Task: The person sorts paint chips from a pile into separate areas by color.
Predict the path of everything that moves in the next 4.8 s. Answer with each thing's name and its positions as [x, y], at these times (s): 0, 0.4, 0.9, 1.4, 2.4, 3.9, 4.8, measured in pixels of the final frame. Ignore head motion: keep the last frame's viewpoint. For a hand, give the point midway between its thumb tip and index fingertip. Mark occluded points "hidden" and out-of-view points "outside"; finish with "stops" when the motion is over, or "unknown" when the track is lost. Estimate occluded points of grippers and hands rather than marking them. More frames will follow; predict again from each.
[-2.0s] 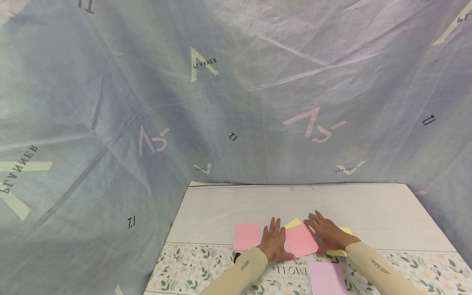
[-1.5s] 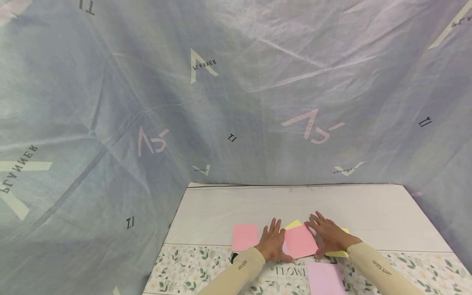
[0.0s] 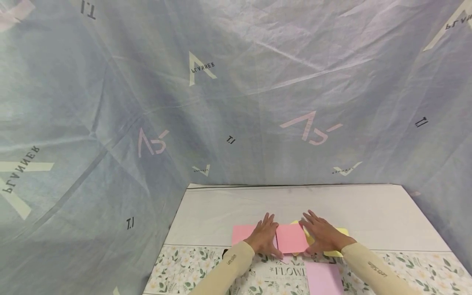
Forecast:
pink square paint chip: [292, 238] [285, 235] [276, 233] [269, 231] [257, 232] [245, 233] [242, 235]
left hand: [282, 241] [277, 239] [268, 236] [261, 235] [248, 236] [238, 238] [236, 239]
right hand: [303, 238] [298, 236] [290, 234] [282, 233] [268, 233] [257, 236] [255, 238]

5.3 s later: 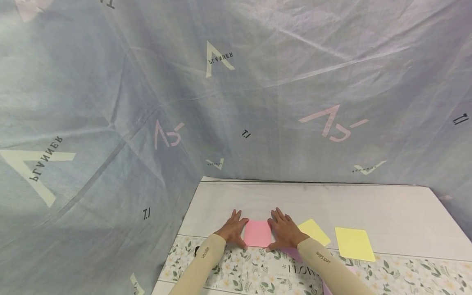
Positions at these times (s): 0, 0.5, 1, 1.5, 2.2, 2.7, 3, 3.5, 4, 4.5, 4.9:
yellow square paint chip: [313, 231] [313, 231] [313, 231] [313, 231] [313, 231] [313, 231] [313, 231] [313, 231] [320, 238] stops
right hand: [268, 236] [271, 235] [287, 230] [311, 226] [326, 227] [327, 228] [326, 228] [328, 226] [325, 231] [321, 236] [320, 237]

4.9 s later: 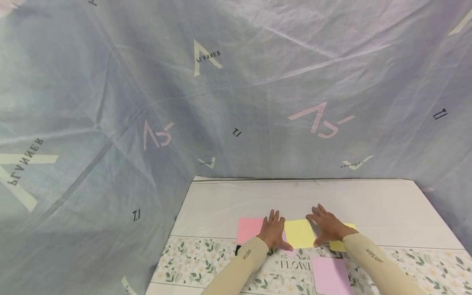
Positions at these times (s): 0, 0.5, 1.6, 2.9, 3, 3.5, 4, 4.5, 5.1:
yellow square paint chip: [300, 234] [299, 234] [300, 235] [304, 233] [304, 232] [308, 232] [314, 231] [320, 231] [325, 231]
left hand: [290, 234] [289, 234] [289, 235] [292, 232] [293, 232] [297, 231] [302, 230] unknown
right hand: [311, 232] [312, 234] [312, 234] [315, 232] [316, 232] [321, 232] [327, 232] [334, 233] [339, 234]

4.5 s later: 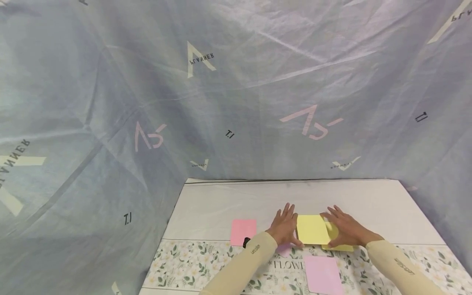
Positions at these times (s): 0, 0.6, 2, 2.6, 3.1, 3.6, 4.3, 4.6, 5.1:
yellow square paint chip: [313, 229] [317, 229] [331, 231] [334, 233] stops
right hand: [325, 232] [330, 233] [343, 236] [346, 237] [348, 238] stops

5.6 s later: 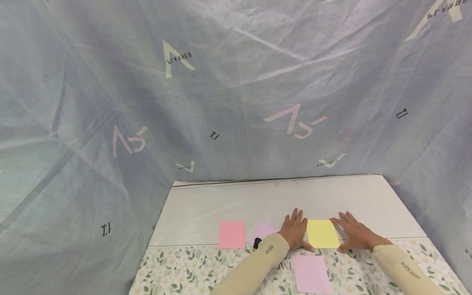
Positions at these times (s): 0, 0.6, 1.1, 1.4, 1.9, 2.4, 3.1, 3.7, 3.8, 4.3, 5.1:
lilac square paint chip: [264, 231] [264, 231] [264, 231] [264, 231] [264, 231] [264, 231] [259, 249] [257, 248] [257, 248] stops
left hand: [312, 235] [309, 233] [297, 230] [286, 229] [269, 232] [261, 233] stops
right hand: [336, 237] [343, 238] [358, 235] [361, 232] [329, 226] [296, 233] [277, 245] [278, 244] [278, 243] stops

